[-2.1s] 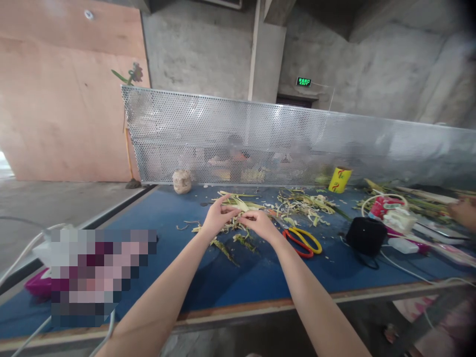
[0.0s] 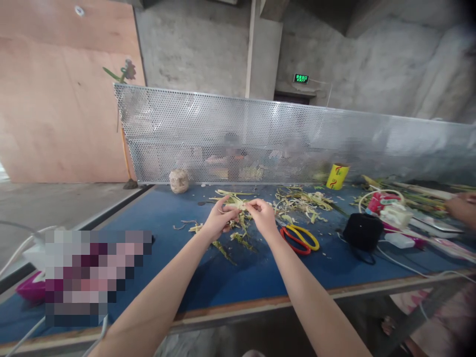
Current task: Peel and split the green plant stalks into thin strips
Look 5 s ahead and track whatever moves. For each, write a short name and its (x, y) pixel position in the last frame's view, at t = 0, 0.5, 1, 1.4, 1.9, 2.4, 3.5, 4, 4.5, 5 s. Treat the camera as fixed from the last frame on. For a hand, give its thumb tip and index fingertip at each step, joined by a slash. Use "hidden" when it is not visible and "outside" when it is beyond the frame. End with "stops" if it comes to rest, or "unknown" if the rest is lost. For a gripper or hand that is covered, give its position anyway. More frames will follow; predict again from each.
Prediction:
left hand: (242, 210)/(232, 194) (239, 208)/(230, 197) (245, 216)/(238, 202) (244, 217)/(240, 203) (240, 211)/(234, 200) (243, 215)/(238, 200) (244, 217)/(232, 197) (244, 221)/(231, 201) (246, 227)/(240, 208) (241, 213)/(237, 202)
right hand: (245, 204)/(245, 209) (246, 204)/(247, 208) (241, 210)/(243, 214) (245, 206)/(246, 210) (242, 209)/(243, 210) (244, 206)/(246, 213) (239, 213)/(241, 216) (237, 214)/(240, 215) (237, 214)/(240, 217) (244, 205)/(243, 217)

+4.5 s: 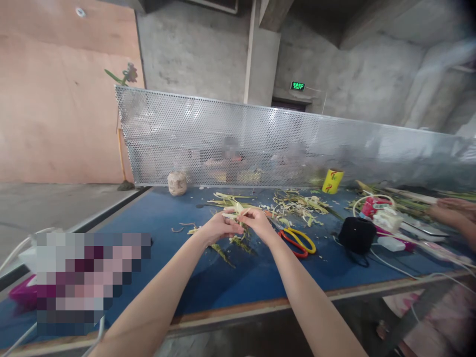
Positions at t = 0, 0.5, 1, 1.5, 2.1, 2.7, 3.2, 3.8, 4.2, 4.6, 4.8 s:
left hand: (246, 229)/(240, 210) (241, 216)/(236, 204) (240, 216)/(236, 202) (240, 215)/(235, 203) (237, 212)/(230, 203) (242, 212)/(233, 198) (242, 212)/(236, 197) (240, 214)/(231, 197) (240, 215)/(233, 198) (237, 211)/(230, 199) (236, 210)/(229, 200)
right hand: (237, 216)/(240, 219) (243, 207)/(242, 219) (242, 215)/(244, 218) (242, 212)/(241, 222) (242, 213)/(240, 218) (242, 212)/(241, 215) (247, 206)/(243, 208) (241, 217)/(240, 220) (243, 216)/(241, 223) (244, 213)/(243, 220) (244, 215)/(241, 217)

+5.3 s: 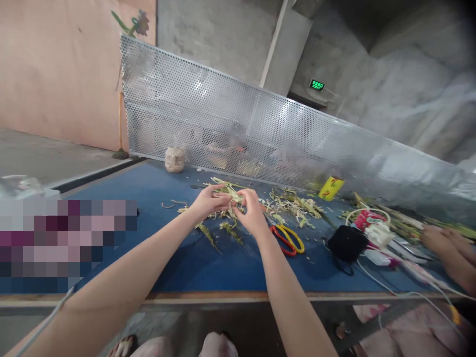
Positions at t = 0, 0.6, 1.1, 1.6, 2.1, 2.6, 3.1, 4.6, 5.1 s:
left hand: (232, 198)/(226, 186) (232, 200)/(227, 189) (232, 202)/(228, 189) (232, 208)/(229, 192) (228, 211)/(230, 195) (232, 208)/(231, 192) (232, 203)/(228, 192) (227, 209)/(232, 194) (229, 211)/(231, 196)
right hand: (235, 207)/(235, 195) (233, 211)/(226, 211) (233, 204)/(230, 205) (235, 204)/(232, 204) (233, 207)/(238, 197) (234, 205)/(240, 199) (236, 207)/(234, 204) stops

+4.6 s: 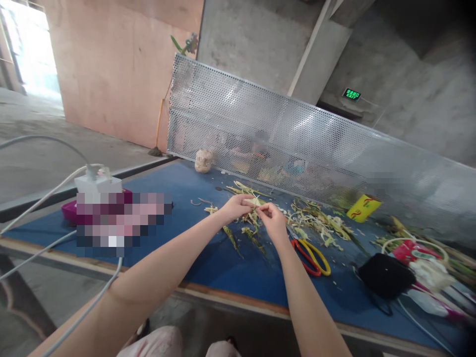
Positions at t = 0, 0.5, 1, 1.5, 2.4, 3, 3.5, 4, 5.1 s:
left hand: (251, 213)/(257, 199) (253, 215)/(255, 200) (254, 217)/(252, 192) (256, 217)/(252, 193) (258, 212)/(254, 193) (258, 212)/(255, 195) (254, 210)/(250, 194) (259, 215)/(256, 196) (261, 216)/(255, 199)

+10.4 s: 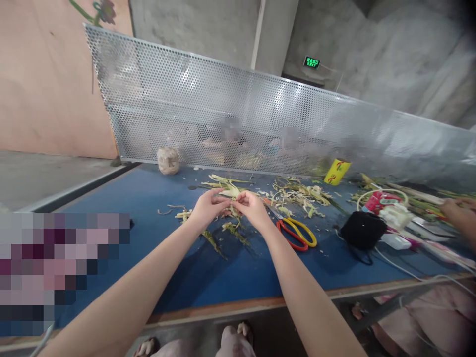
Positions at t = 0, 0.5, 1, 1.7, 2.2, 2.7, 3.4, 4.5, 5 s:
pale green plant stalk piece: (231, 193) (229, 193) (229, 194) (231, 195) (231, 194) (230, 194) (229, 195) (222, 198) (222, 197)
left hand: (232, 203)/(227, 190) (231, 200)/(226, 189) (231, 199)/(228, 188) (229, 201)/(228, 188) (230, 200)/(228, 188) (224, 212)/(227, 193) (228, 212)/(228, 199) (225, 206)/(218, 197) (224, 203)/(218, 193)
right hand: (232, 203)/(238, 202) (234, 203)/(238, 198) (235, 201)/(239, 195) (235, 202)/(234, 195) (235, 200)/(235, 196) (236, 200)/(233, 199) (233, 200)/(233, 191) (225, 212)/(225, 205) (230, 206)/(228, 209)

